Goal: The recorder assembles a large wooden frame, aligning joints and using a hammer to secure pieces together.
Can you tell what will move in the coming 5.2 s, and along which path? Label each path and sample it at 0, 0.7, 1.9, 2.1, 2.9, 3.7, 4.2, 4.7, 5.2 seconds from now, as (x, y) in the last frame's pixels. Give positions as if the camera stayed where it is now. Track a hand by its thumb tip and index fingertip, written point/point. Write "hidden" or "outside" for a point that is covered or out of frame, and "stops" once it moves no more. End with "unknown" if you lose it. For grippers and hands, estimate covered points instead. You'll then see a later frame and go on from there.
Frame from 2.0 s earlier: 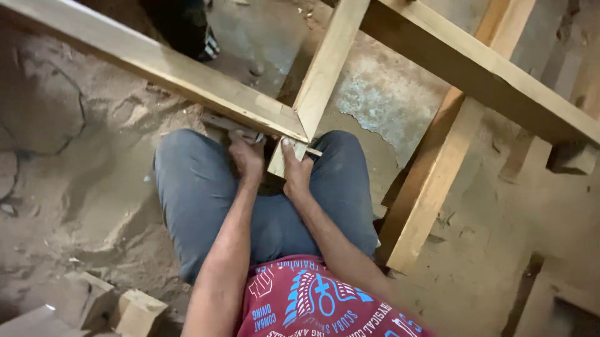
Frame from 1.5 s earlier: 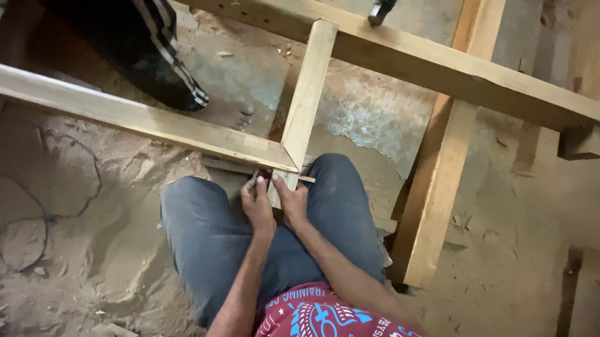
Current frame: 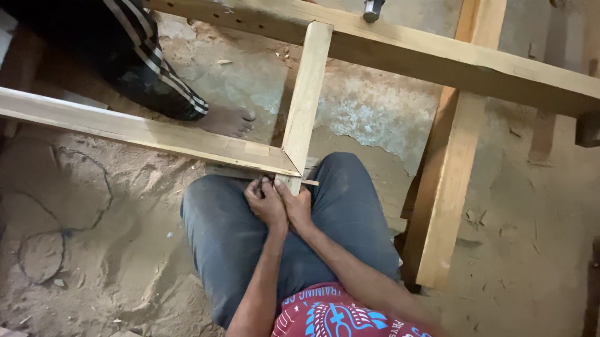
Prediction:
left hand: (263, 180)/(259, 182) (262, 179)/(254, 179) (265, 177)/(256, 176) (265, 177)/(256, 176) (263, 177)/(253, 176) (262, 177)/(251, 177) (258, 176)/(246, 178) (243, 184)/(232, 185) (230, 193)/(222, 193)
right hand: (279, 183)/(278, 182) (276, 183)/(275, 181) (279, 178)/(278, 178) (279, 178)/(278, 178) (278, 178)/(276, 180) (277, 179)/(276, 184) (280, 186)/(278, 185) (316, 174)/(311, 161) (364, 187)/(361, 184)

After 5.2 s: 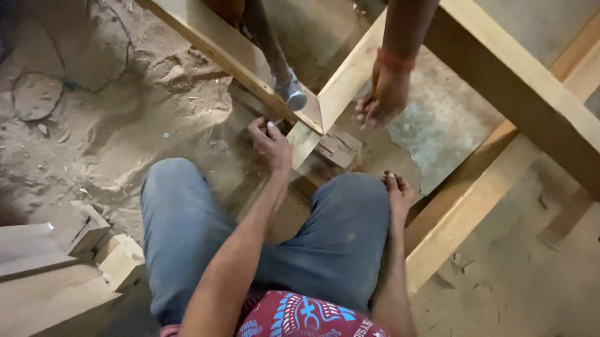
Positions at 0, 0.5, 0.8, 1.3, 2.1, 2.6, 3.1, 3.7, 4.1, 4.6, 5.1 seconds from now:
left hand: (273, 125)/(265, 122) (247, 106)/(241, 101) (217, 53)/(202, 33) (274, 70)/(277, 26) (270, 67)/(278, 29) (274, 69)/(275, 15) (265, 69)/(269, 23) (242, 62)/(256, 33) (252, 93)/(258, 40) (260, 85)/(253, 50) (297, 156)/(270, 118)
right hand: (396, 179)/(393, 175) (288, 171)/(293, 166) (256, 172)/(266, 173) (299, 141)/(300, 140) (300, 142)/(300, 142) (287, 141)/(287, 143) (272, 173)/(283, 164) (284, 222)/(303, 196) (412, 278)/(426, 276) (388, 265)/(401, 277) (383, 255)/(422, 269)

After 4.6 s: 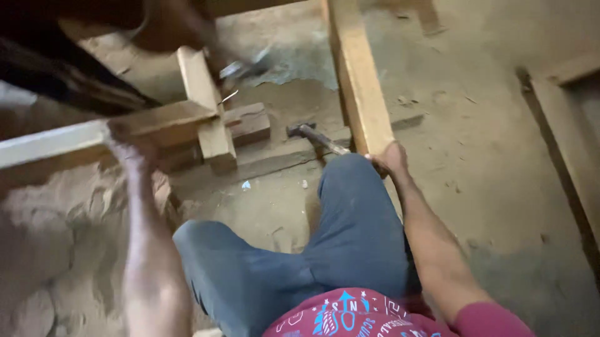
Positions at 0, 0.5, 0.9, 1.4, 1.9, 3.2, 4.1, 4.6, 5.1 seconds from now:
left hand: (153, 143)/(121, 126) (216, 153)/(169, 148) (218, 146)/(167, 146) (209, 147)/(177, 144) (208, 151)/(173, 147) (202, 155)/(165, 154) (192, 156)/(155, 153) (192, 157)/(155, 151) (210, 150)/(167, 144)
right hand: (362, 158)/(381, 156) (355, 156)/(388, 137) (359, 154)/(392, 136) (362, 155)/(398, 134) (364, 159)/(388, 145) (369, 158)/(405, 134) (374, 158)/(408, 134) (377, 157)/(411, 135) (401, 129)/(422, 125)

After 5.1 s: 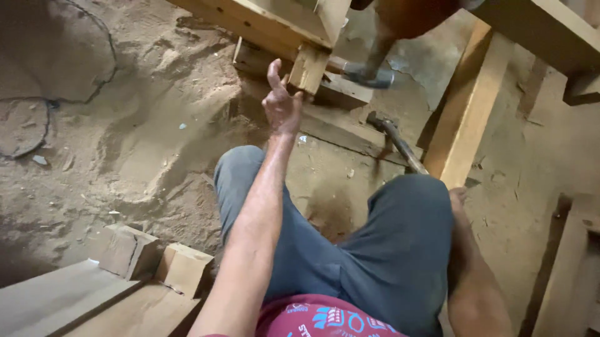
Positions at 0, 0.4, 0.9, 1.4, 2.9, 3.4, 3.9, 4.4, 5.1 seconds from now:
thin reddish wooden wedge: (330, 68) (330, 68) (330, 68) (330, 68) hidden hidden (347, 85) (323, 83) (323, 72)
left hand: (299, 91)/(271, 59) (303, 90)/(275, 58) (306, 85)/(275, 58) (277, 86)/(255, 60) (295, 96)/(274, 78) (295, 97)/(267, 82) (301, 90)/(266, 80) (288, 92)/(266, 86) (295, 91)/(262, 80)
right hand: (450, 177)/(469, 185) (446, 172)/(466, 177) (460, 161)/(481, 163) (467, 161)/(483, 161) (400, 131)/(404, 124) (327, 88)/(335, 70) (353, 96)/(352, 95) (335, 86)/(336, 88) (334, 73)/(339, 71)

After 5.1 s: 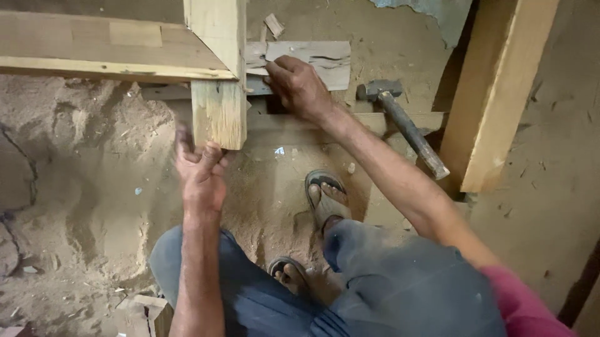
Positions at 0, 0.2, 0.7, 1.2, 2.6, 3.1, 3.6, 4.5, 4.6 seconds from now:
short sledge hammer with a dark handle: (403, 125) (403, 125) (403, 125) (403, 125) (383, 111) (360, 107) (303, 120) (278, 119) (283, 123)
flat wide wooden shim: (272, 58) (291, 43) stops
thin pale wooden wedge: hidden hidden (253, 106) (268, 89) (248, 87) hidden hidden hidden hidden
left hand: (211, 144)/(177, 128) (217, 143)/(185, 125) (217, 144)/(183, 127) (214, 145)/(183, 126) outside outside outside (137, 4)/outside outside
right hand: (266, 79)/(270, 74) (269, 92)/(270, 75) (252, 110)/(253, 100) (282, 97)/(284, 93) (384, 132)/(401, 110) (356, 125)/(357, 130) (304, 145)/(311, 140) (264, 148)/(267, 149) (267, 146)/(268, 143)

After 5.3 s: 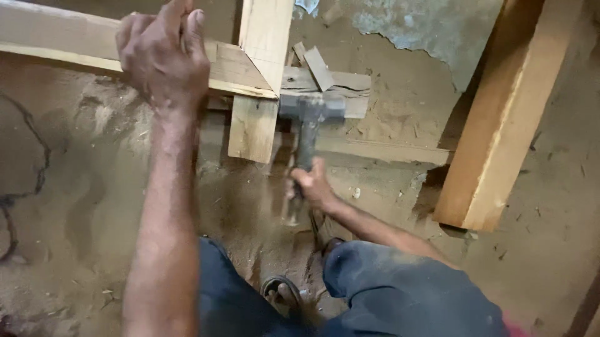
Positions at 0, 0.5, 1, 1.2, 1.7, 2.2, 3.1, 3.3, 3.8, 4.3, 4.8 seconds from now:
short sledge hammer with a dark handle: (306, 145) (354, 137) (409, 99) (410, 94) stops
flat wide wooden shim: (318, 69) (318, 69) (318, 69) (318, 69) (318, 65) (307, 61) (305, 56) (305, 55) (306, 51) hidden hidden
left hand: (195, 11)/(186, 4) (195, 10)/outside (199, 5)/outside (198, 6)/outside (193, 7)/outside (195, 12)/(184, 14) (310, 81)/(244, 42) (300, 87)/(241, 37) (302, 85)/(242, 32) (303, 91)/(244, 36) (302, 92)/(250, 45)
right hand: (291, 168)/(289, 170) (339, 162)/(338, 158) (399, 118)/(406, 96) (350, 83)/(358, 65) (326, 71)/(322, 63) (309, 64)/(307, 57) (301, 62)/(302, 54) (295, 65)/(298, 56) (300, 74)/(303, 54) (403, 87)/(412, 70) (482, 128)/(544, 115)

